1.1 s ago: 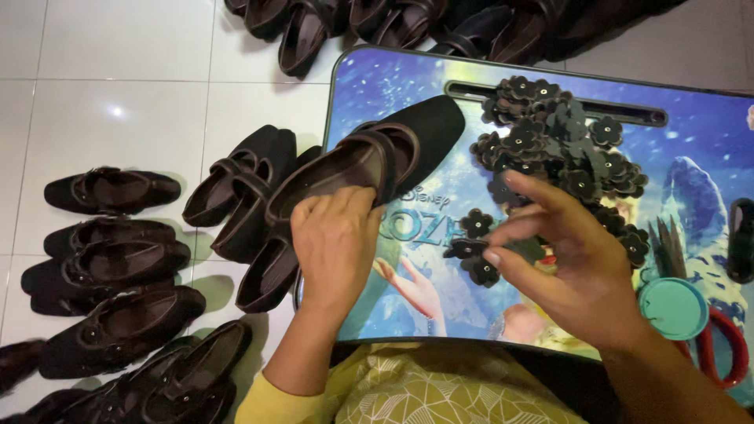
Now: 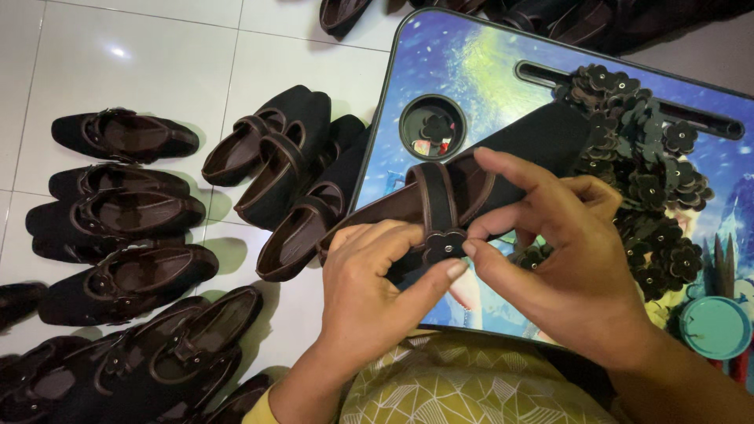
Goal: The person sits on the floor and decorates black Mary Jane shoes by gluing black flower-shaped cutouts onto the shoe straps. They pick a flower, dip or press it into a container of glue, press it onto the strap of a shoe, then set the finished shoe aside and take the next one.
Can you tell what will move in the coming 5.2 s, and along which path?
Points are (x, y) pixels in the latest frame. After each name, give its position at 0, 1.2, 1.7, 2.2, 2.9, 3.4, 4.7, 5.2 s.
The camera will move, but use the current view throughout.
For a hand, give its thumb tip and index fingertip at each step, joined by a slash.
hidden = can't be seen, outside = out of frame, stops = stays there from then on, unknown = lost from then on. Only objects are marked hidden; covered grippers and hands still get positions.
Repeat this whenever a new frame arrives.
black Mary Jane shoe: (459, 191) (409, 171) (415, 180) (421, 164) (446, 158) stops
black flower cutout: (444, 247) hidden hidden hidden (453, 196) stops
black flower cutout: (526, 267) (526, 267) (526, 267) (526, 267) (526, 267) (527, 272) (593, 326) (586, 325)
left hand: (459, 269)/(432, 244) (433, 213)/(413, 213) (436, 211)/(419, 211) (424, 215)/(409, 215) (522, 300)/(528, 267) (512, 294)/(521, 267) (563, 326)/(568, 256) (557, 320)/(553, 248)
right hand: (476, 253)/(483, 158) (535, 288)/(605, 165) (625, 344)/(709, 267) (627, 351)/(705, 304) (551, 340)/(580, 310) (565, 358)/(593, 328) (601, 351)/(594, 324) (606, 354)/(602, 329)

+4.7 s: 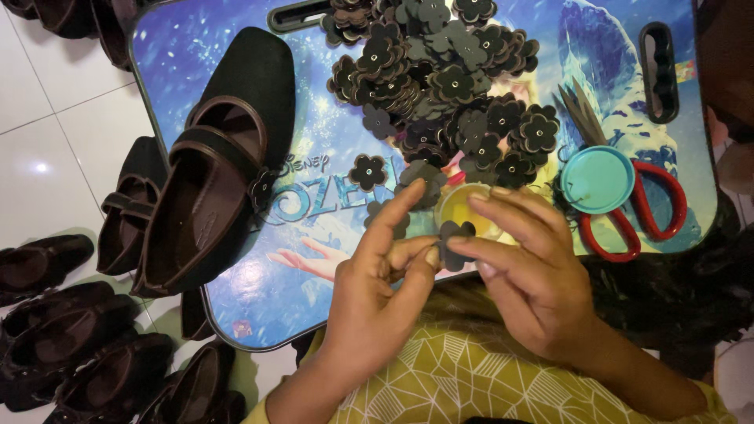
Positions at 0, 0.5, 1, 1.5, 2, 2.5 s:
black Mary Jane shoe: (218, 165) (218, 165) (218, 165) (218, 165) (218, 165) (158, 129)
black flower cutout: (263, 188) (263, 188) (263, 188) (263, 188) (245, 154) (227, 118)
black flower cutout: (456, 245) (451, 246) (447, 244) (442, 261) (451, 241) (462, 235)
left hand: (433, 257)/(414, 184) (426, 254)/(399, 182) (423, 252)/(399, 181) (413, 257)/(400, 191) (276, 190)/(267, 150) (162, 132)/(136, 114)
right hand: (483, 261)/(458, 241) (492, 259)/(468, 241) (487, 264)/(460, 240) (472, 256)/(476, 239) (483, 239)/(490, 204) (490, 236)/(518, 171)

